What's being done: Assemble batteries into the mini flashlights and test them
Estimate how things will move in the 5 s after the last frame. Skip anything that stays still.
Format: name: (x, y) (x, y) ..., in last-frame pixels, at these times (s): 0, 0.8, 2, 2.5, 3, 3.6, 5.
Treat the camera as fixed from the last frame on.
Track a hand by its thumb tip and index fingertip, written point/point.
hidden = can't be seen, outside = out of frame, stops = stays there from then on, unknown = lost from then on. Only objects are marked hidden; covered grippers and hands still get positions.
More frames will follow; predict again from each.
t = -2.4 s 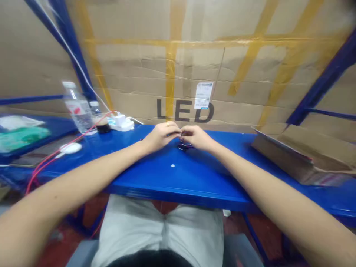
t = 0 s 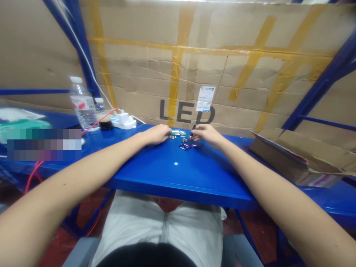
black mini flashlight: (193, 131) (191, 135) (187, 133) (188, 130) (191, 133) (188, 134) (182, 129)
left hand: (167, 135)/(170, 138) (167, 139)/(169, 141) (185, 135)/(188, 133) (174, 136)/(175, 138) (171, 139)/(172, 141) (166, 140)/(169, 143) (182, 131)/(181, 132)
right hand: (190, 132)/(193, 133) (193, 138)/(187, 136) (187, 138)/(183, 136) (187, 133)/(187, 131) (192, 135)/(189, 133) (190, 138)/(187, 136) (181, 136)/(186, 130)

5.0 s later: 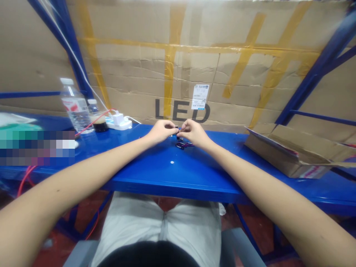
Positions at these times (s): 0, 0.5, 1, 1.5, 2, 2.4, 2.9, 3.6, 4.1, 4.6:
black mini flashlight: (178, 128) (171, 126) (176, 127) (176, 130) (177, 132) (178, 131) (177, 131) (177, 132) (174, 125) (171, 135)
small flashlight end cap: hidden (181, 137) (182, 127) (181, 129) (181, 132) (182, 133) (182, 131) (182, 132) hidden hidden
left hand: (178, 130)/(177, 131) (174, 127)/(171, 125) (177, 132)/(179, 130) (178, 130)/(178, 133) (179, 133)/(179, 136) (179, 132)/(179, 136) (180, 132)/(180, 133) (178, 132)/(180, 134) (173, 126)/(177, 125) (174, 141)/(175, 141)
right hand: (177, 135)/(182, 129) (183, 139)/(181, 141) (184, 126)/(183, 127) (183, 130)/(181, 131) (181, 133)/(183, 136) (181, 135)/(184, 136) (180, 132)/(184, 134) (180, 134)/(186, 135) (180, 138)/(182, 138) (181, 144)/(182, 147)

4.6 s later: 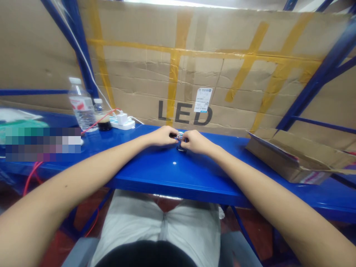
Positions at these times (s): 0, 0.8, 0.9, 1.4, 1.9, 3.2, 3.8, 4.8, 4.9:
black mini flashlight: (174, 136) (175, 137) (174, 137) (172, 138) (171, 135) (169, 136) (175, 133) (181, 129) (181, 131)
left hand: (176, 142)/(177, 142) (179, 141)/(179, 143) (177, 141)/(177, 143) (175, 143)/(173, 142) (173, 139)/(176, 140) (170, 143)/(172, 142) (179, 139)/(177, 135) (171, 113)/(177, 126) (169, 112)/(177, 125)
right hand: (183, 145)/(184, 148) (182, 146)/(179, 146) (182, 144)/(178, 142) (181, 143)/(177, 146) (181, 144)/(176, 147) (182, 142)/(177, 141) (177, 146)/(179, 139) (186, 130)/(180, 131) (185, 130)/(180, 131)

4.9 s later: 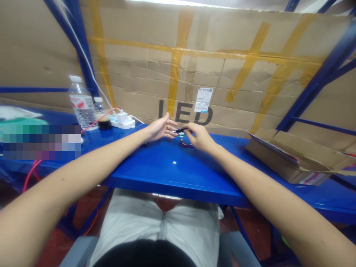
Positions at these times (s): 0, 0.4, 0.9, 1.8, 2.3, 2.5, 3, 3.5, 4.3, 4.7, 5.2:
left hand: (169, 111)/(177, 125) (168, 111)/(179, 125) (165, 107)/(179, 121) (164, 107)/(180, 120) (165, 107)/(180, 120) (165, 107)/(180, 120) (166, 108)/(181, 121) (165, 108)/(181, 121) (160, 106)/(177, 117) (160, 105)/(177, 116) (170, 110)/(179, 120)

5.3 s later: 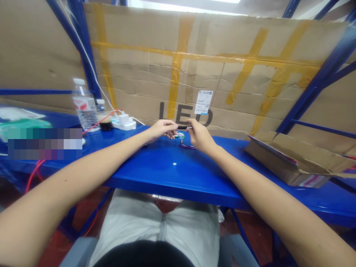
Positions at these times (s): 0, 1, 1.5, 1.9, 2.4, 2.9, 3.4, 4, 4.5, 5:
black mini flashlight: (183, 128) (176, 124) (177, 129) (178, 130) hidden hidden hidden hidden hidden hidden
purple mini flashlight: hidden (147, 142) (147, 142) (147, 142) (146, 144) (182, 127) (187, 130) stops
left hand: (179, 126)/(178, 128) (171, 126)/(170, 125) (167, 132)/(169, 130) (163, 130)/(167, 126) (144, 146)/(153, 138) (180, 134)/(185, 123) (169, 136)/(170, 140) (166, 137)/(174, 140) stops
right hand: (189, 129)/(184, 124) (183, 125)/(183, 125) unknown

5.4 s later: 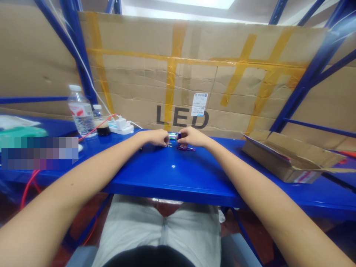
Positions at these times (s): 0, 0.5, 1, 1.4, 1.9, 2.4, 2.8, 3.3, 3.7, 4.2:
purple mini flashlight: (180, 136) (176, 144) (176, 145) (181, 134) (182, 133) (183, 134) (183, 134) (182, 134) (181, 134) (179, 145)
left hand: (164, 146)/(166, 147) (160, 148)/(162, 147) (161, 149)/(163, 149) (177, 132)/(179, 133) (182, 135)/(182, 136) (182, 135)/(183, 136) (182, 136)/(183, 136) (180, 132)/(181, 133) (165, 141)/(167, 142) (167, 146)/(168, 147)
right hand: (179, 142)/(179, 142) (175, 152)/(173, 151) (175, 153)/(171, 153) (183, 137)/(177, 137) (181, 139)/(179, 138) (180, 138)/(179, 138) (181, 138)/(179, 138) (183, 138)/(178, 137) (178, 140)/(176, 140) (178, 152)/(172, 150)

